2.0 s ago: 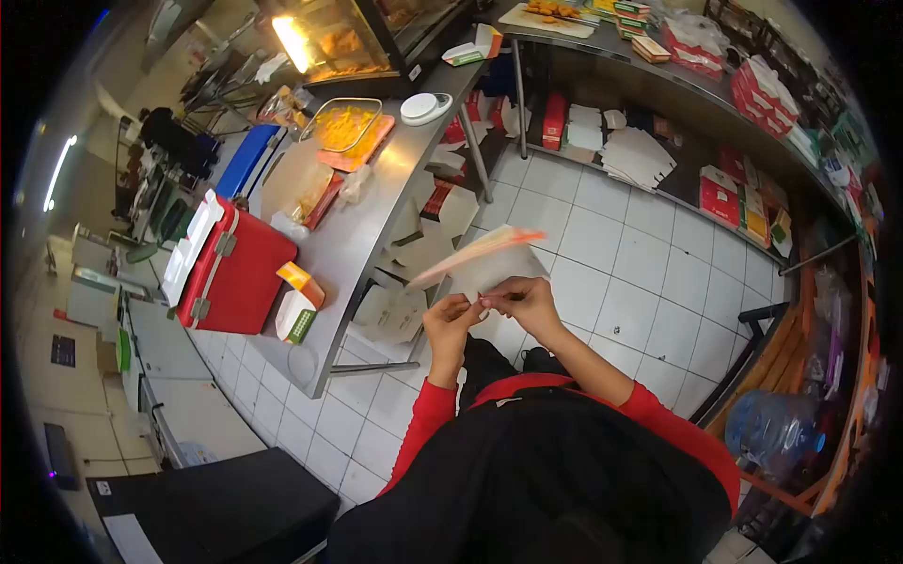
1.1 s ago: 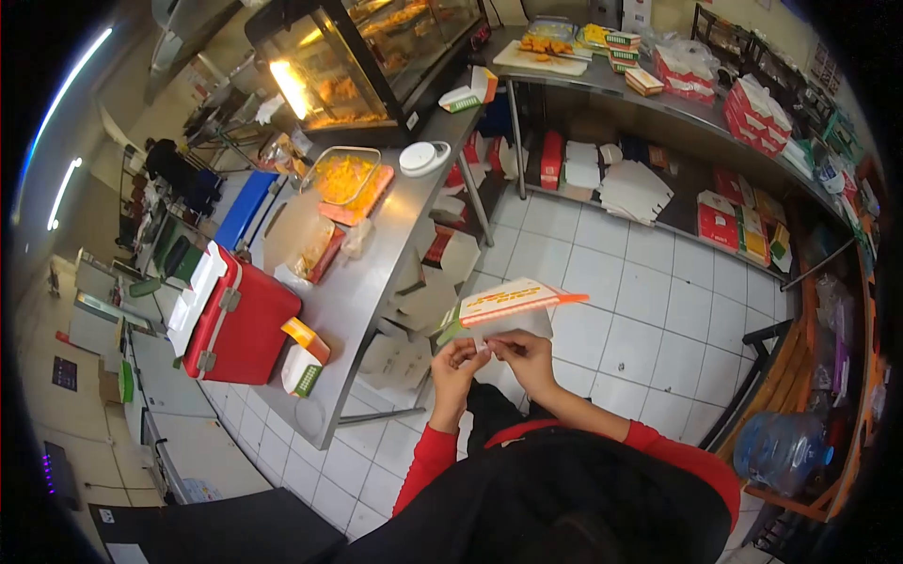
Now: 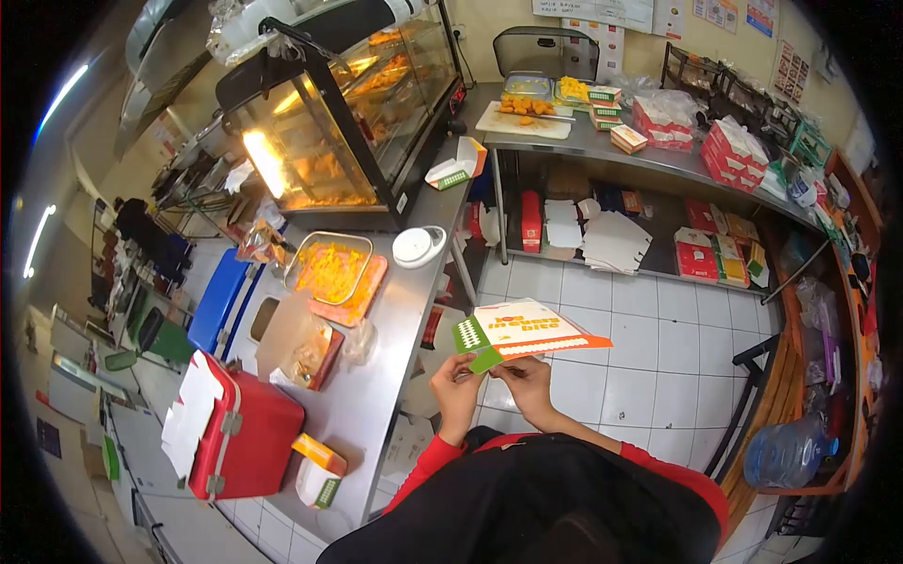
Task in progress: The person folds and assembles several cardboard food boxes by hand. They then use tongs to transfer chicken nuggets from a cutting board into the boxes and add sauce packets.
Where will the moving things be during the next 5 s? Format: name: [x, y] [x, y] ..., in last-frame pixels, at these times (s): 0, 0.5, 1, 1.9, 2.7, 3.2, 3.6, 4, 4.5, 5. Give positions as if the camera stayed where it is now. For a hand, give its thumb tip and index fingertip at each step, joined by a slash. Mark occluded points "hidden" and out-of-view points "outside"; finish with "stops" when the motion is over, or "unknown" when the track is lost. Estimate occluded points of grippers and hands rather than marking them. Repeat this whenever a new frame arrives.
green and orange cardboard food box: [525, 334] [515, 276] [549, 170] [558, 135] [568, 170] [530, 158] [544, 147] [577, 159] [543, 148] [535, 224]
left hand: [486, 363]/[478, 357] [468, 296]/[462, 290] [521, 191]/[514, 189] [530, 155]/[526, 152] [535, 174]/[535, 181] [543, 162]/[541, 163] [542, 157]/[540, 162] [541, 168]/[537, 147] [530, 171]/[527, 181] [541, 249]/[546, 256]
right hand: [495, 368]/[492, 362] [484, 303]/[482, 296] [524, 188]/[524, 186] [541, 154]/[536, 145] [541, 172]/[540, 169] [545, 166]/[545, 166] [550, 152]/[549, 145] [551, 150]/[552, 144] [557, 181]/[549, 173] [555, 242]/[555, 242]

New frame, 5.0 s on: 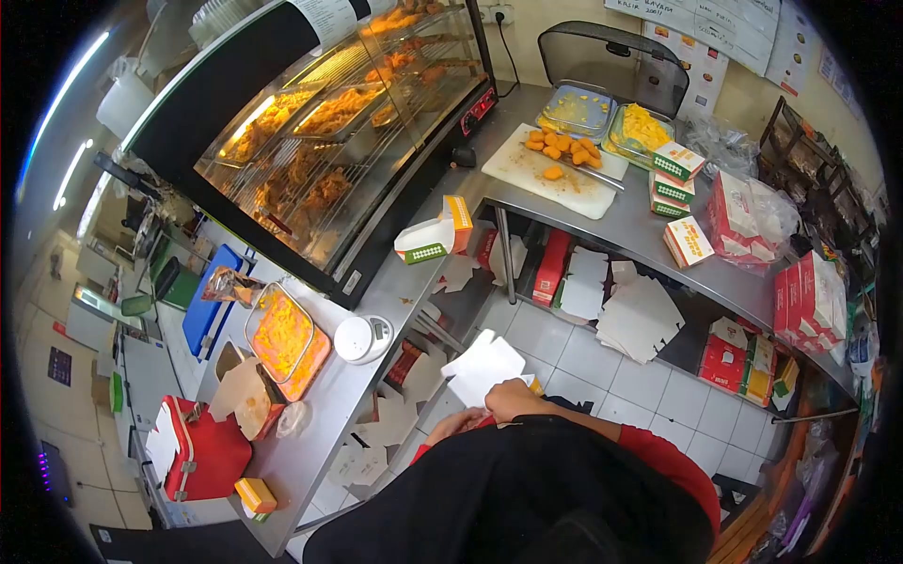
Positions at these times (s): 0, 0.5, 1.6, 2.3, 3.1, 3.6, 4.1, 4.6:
green and orange cardboard food box: [488, 371] [437, 362] [435, 407] [476, 357] [536, 333] [557, 319] [523, 342] [488, 402]
left hand: [479, 410]/[486, 413] [437, 407]/[434, 410] [417, 429]/[417, 410] [452, 365]/[462, 355] [522, 308]/[517, 297] [518, 315]/[518, 305] [471, 349]/[470, 338] [445, 430]/[432, 424]
right hand: [496, 412]/[499, 407] [453, 411]/[460, 410] [410, 447]/[417, 431] [479, 368]/[489, 345] [533, 317]/[540, 308] [532, 322]/[532, 311] [491, 344]/[490, 335] [451, 427]/[442, 410]

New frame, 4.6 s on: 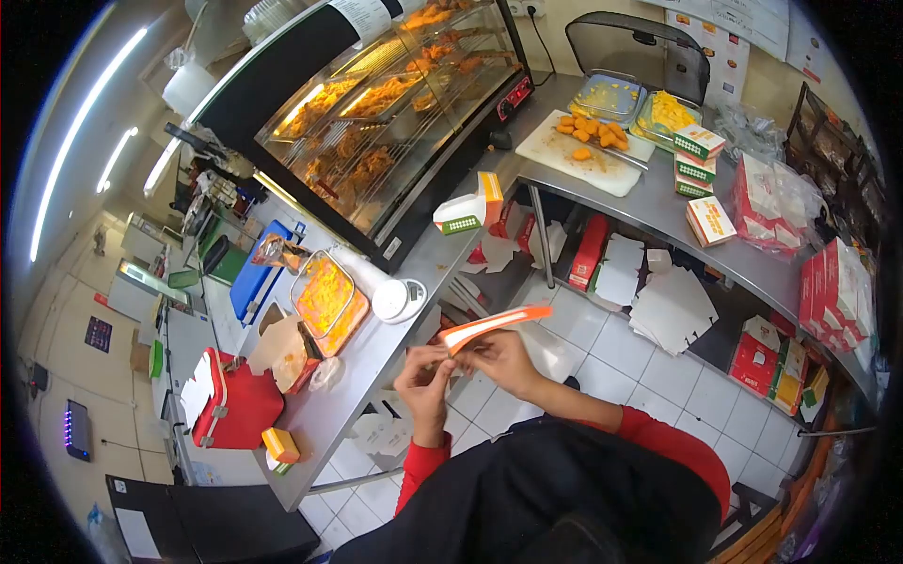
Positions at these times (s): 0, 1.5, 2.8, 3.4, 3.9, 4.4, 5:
green and orange cardboard food box: [494, 338] [531, 317] [417, 400] [335, 424] [366, 399] [299, 445] [291, 441]
open green and yellow cardboard food box: [468, 207] [468, 207] [468, 207] [468, 207] [468, 207] [472, 213] [278, 370]
left hand: [452, 360]/[441, 354] [534, 306]/[530, 303] [417, 379]/[401, 381] [285, 417]/[301, 420] [331, 396]/[333, 397] [282, 453]/[284, 458] [269, 449]/[263, 463]
right hand: [458, 358]/[452, 342] [547, 285]/[548, 281] [424, 372]/[409, 365] [314, 405]/[308, 396] [345, 350]/[344, 337] [495, 205]/[494, 197] [303, 400]/[295, 394]

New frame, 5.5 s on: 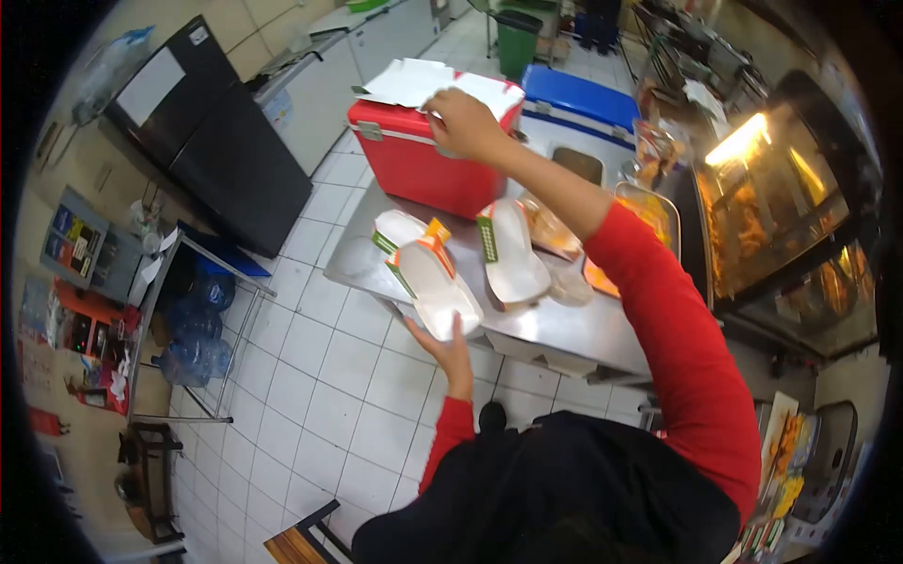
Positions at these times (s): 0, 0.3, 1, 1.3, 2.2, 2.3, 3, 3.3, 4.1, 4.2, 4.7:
flat printed cardboard box blank: [430, 85] [439, 85] [507, 55] [516, 82] [668, 541] [667, 545] [674, 558] [681, 554] [688, 548] [678, 545] [666, 543]
left hand: [456, 315]/[407, 318] [469, 319]/[419, 311] [468, 318]/[417, 311] [500, 334]/[441, 278] [657, 561]/[664, 558] outside/[662, 563] outside outside [697, 540]/[698, 527] [700, 557]/[701, 548] [681, 559]/[684, 558]
right hand: [433, 120]/[428, 112] [379, 110]/[394, 94] outside [582, 190]/[583, 175] outside/[666, 559] outside/[666, 563] outside outside/[704, 563] outside outside outside

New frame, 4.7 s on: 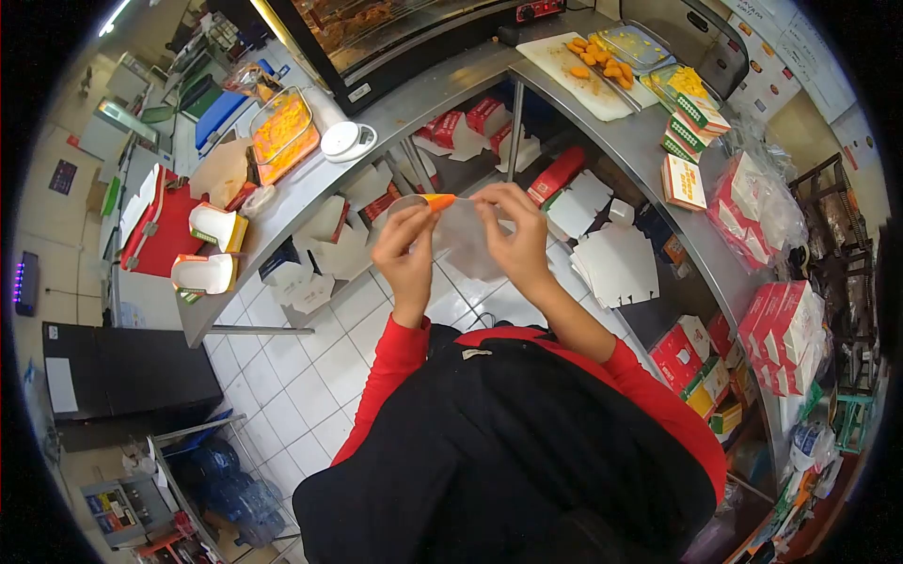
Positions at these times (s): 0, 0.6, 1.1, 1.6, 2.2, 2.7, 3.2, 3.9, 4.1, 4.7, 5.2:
flat printed cardboard box blank: [449, 230] [409, 236] [368, 261] [386, 233] [397, 236] [433, 227] [328, 218] [346, 214] [361, 228] [435, 286] [410, 289]
left hand: [433, 219]/[429, 213] [427, 234]/[422, 226] [400, 254]/[390, 233] [392, 239]/[383, 218] [402, 234]/[386, 213] [381, 224]/[350, 207] [291, 241]/[301, 232] [312, 240]/[308, 224] [320, 231]/[318, 223] [389, 299]/[381, 289] [388, 322]/[350, 301]
right hand: [480, 207]/[481, 202] [440, 218]/[443, 214] [427, 267]/[419, 259] [428, 260]/[424, 238] [427, 257]/[423, 241] [475, 161]/[480, 159] [324, 269]/[316, 241] [322, 218]/[323, 217] [323, 228]/[332, 229] [391, 299]/[398, 295] [398, 326]/[383, 318]

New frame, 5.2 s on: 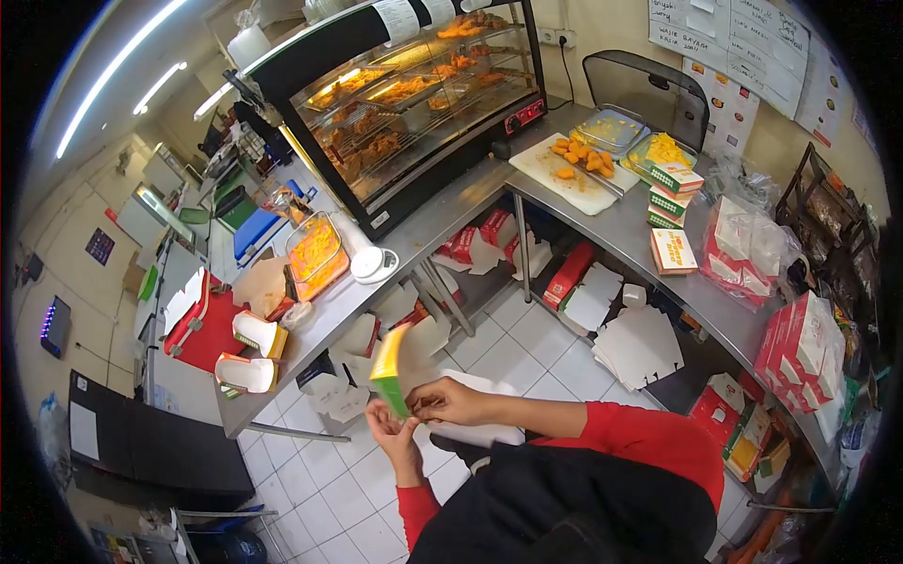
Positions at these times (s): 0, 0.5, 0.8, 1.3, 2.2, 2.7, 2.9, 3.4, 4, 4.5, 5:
flat printed cardboard box blank: [430, 388] [402, 389] [418, 387] [509, 325] [539, 333] [552, 336] [539, 349] [469, 317] [426, 336] [428, 350] [481, 337]
left hand: [413, 415]/[381, 399] [349, 421]/[368, 390] [385, 407]/[379, 378] [462, 355]/[461, 347] [504, 318]/[503, 315] [504, 341]/[507, 332] [475, 342]/[481, 339] [426, 336]/[426, 328] [405, 350]/[379, 349] [393, 350]/[385, 340] [442, 326]/[443, 317]
right hand: [420, 417]/[408, 412] [443, 424]/[437, 423] [424, 408]/[408, 382] [482, 323]/[487, 319] [506, 330]/[511, 322] [514, 339]/[517, 331] [502, 346]/[502, 333] [432, 350]/[425, 343] [472, 317]/[468, 308] [447, 317]/[461, 315] [498, 306]/[507, 302]

